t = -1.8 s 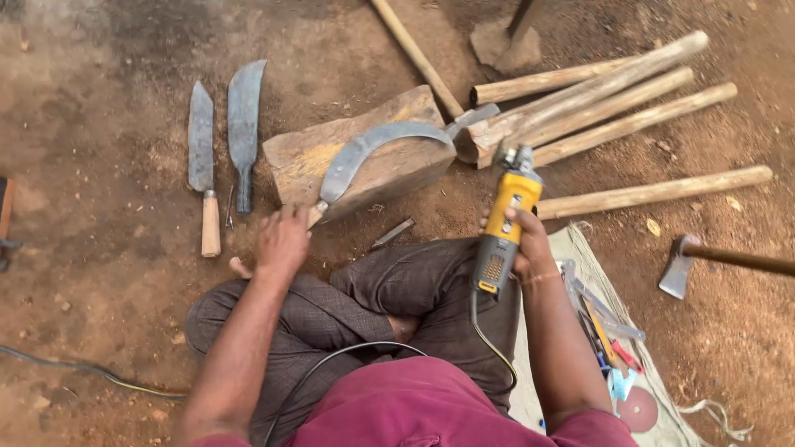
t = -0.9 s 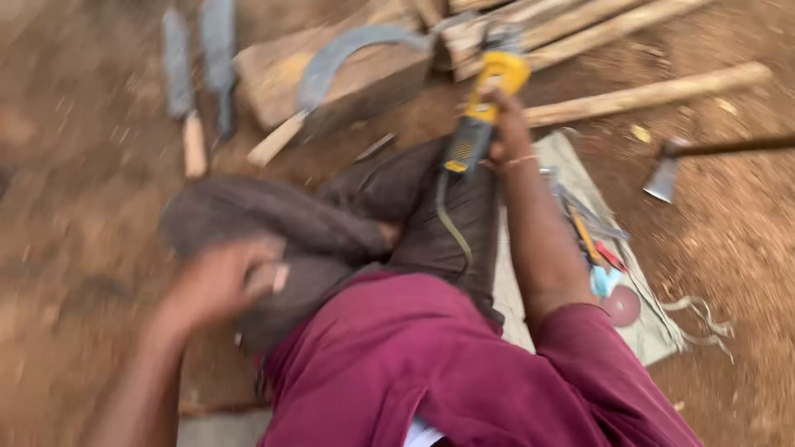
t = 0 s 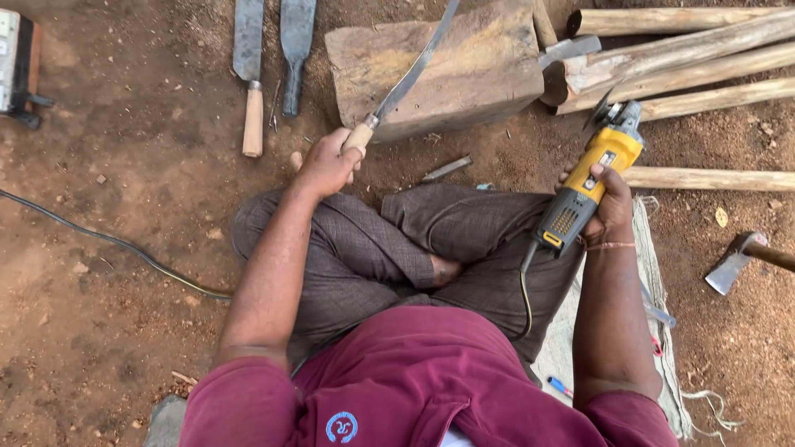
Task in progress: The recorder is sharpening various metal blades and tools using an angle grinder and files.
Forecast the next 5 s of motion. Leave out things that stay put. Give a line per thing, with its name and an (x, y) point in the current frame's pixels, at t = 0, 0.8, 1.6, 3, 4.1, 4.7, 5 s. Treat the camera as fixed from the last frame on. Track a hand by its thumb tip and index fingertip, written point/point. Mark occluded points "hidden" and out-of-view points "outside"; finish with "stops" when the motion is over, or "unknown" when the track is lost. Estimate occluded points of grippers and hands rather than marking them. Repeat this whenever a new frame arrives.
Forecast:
yellow angle grinder: (594, 176) (592, 181) (559, 155) (461, 140) (475, 134) (457, 134) (474, 130)
curved sickle with wooden handle: (404, 84) (413, 89) (415, 129) (350, 125) (340, 92) (327, 101) (325, 102)
left hand: (360, 155)/(360, 146) (379, 166)/(370, 151) (418, 226)/(415, 211) (334, 170)/(325, 175) (266, 54)/(274, 53) (251, 59)/(263, 72) (245, 62)/(254, 72)
right hand: (594, 169)/(583, 157) (591, 175)/(582, 163) (549, 171)/(552, 136) (461, 164)/(462, 126) (466, 159)/(467, 119) (447, 157)/(450, 123) (467, 154)/(472, 119)

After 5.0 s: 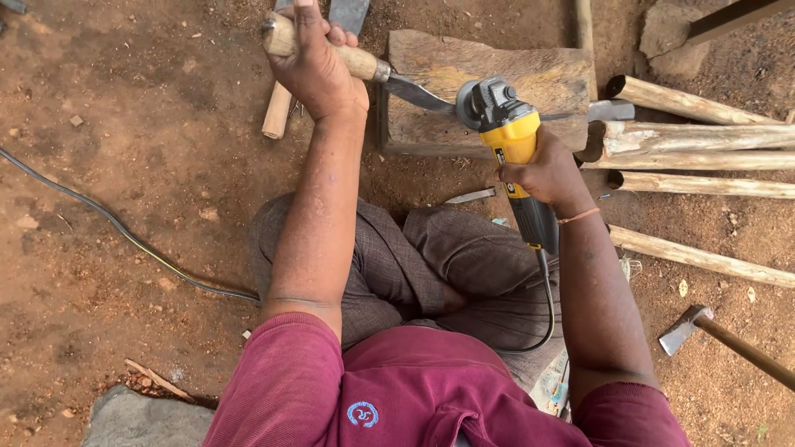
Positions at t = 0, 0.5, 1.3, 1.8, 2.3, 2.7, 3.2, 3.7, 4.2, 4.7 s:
yellow angle grinder: (514, 151) (502, 152) (503, 147) (516, 150) (519, 147) (526, 146) (532, 150) (586, 185) (661, 217) (594, 177)
curved sickle with wooden handle: (414, 91) (414, 93) (405, 87) (408, 88) (414, 89) (451, 87) (472, 98) (484, 125) (495, 149) (444, 149)
left hand: (304, 2)/(307, 16) (312, 9)/(315, 25) (317, 8)/(301, 7) (324, 11)/(303, 8) (360, 5)/outside outside outside unknown
right hand: (502, 174)/(514, 139) (486, 175)/(498, 136) (487, 167)/(498, 129) (500, 171)/(513, 134) (510, 171)/(531, 139) (508, 164)/(521, 132) (516, 171)/(542, 140) (563, 193)/(578, 173) (627, 236)/(674, 212) (569, 201)/(604, 179)

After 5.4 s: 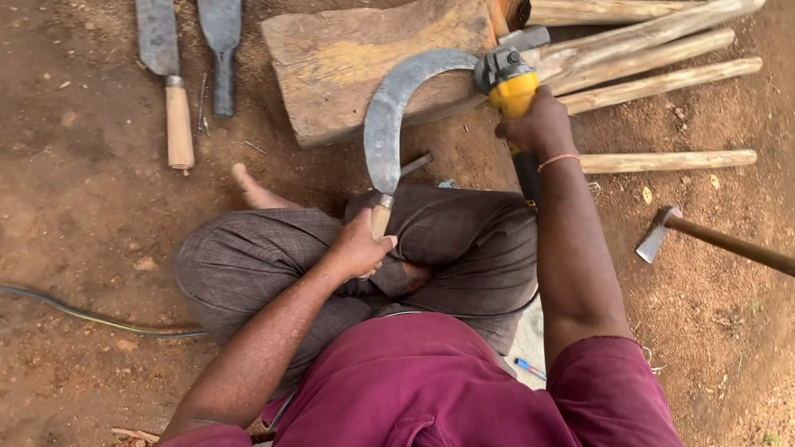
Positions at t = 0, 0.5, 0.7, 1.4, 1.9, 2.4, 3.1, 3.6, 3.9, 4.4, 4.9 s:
yellow angle grinder: (514, 102) (566, 125) (574, 130) (553, 166) (569, 119) (525, 97) (516, 96) (510, 98) (508, 93) stops
curved sickle with wooden handle: (383, 127) (428, 114) (413, 114) (404, 137) (409, 119) (409, 121) (406, 124) (407, 131) (409, 127) (408, 128) (406, 133)
left hand: (394, 239)/(371, 211) (414, 240)/(398, 230) (408, 242)/(397, 221) (425, 289)/(422, 275) (399, 244)/(383, 212) (404, 238)/(388, 202) (400, 240)/(383, 208) (402, 243)/(387, 211) (399, 241)/(388, 212) (397, 241)/(386, 209) (397, 241)/(383, 205)
right hand: (497, 132)/(529, 99) (535, 151)/(568, 125) (549, 156)/(578, 125) (536, 176)/(544, 152) (545, 148)/(573, 122) (509, 126)/(542, 98) (503, 127)/(535, 96) (500, 129)/(535, 87) (497, 126)/(525, 89) stops

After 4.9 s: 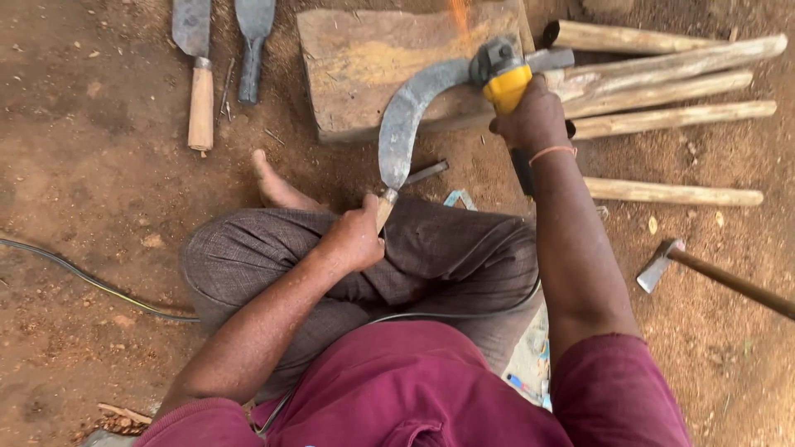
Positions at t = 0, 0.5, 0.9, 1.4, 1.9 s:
yellow angle grinder: (509, 96) (492, 86) (493, 77) (521, 141) (584, 145)
curved sickle with wooden handle: (397, 127) (394, 118) (392, 119) (394, 121) (394, 53)
left hand: (378, 238)/(367, 199) (373, 237)/(363, 188) (367, 226)/(363, 189) (342, 204)/(334, 170) (531, 242)/(562, 207)
right hand: (494, 125)/(525, 91) (486, 123)/(515, 80) (480, 107)/(509, 71) (501, 149)/(511, 121) (597, 103)/(578, 82)

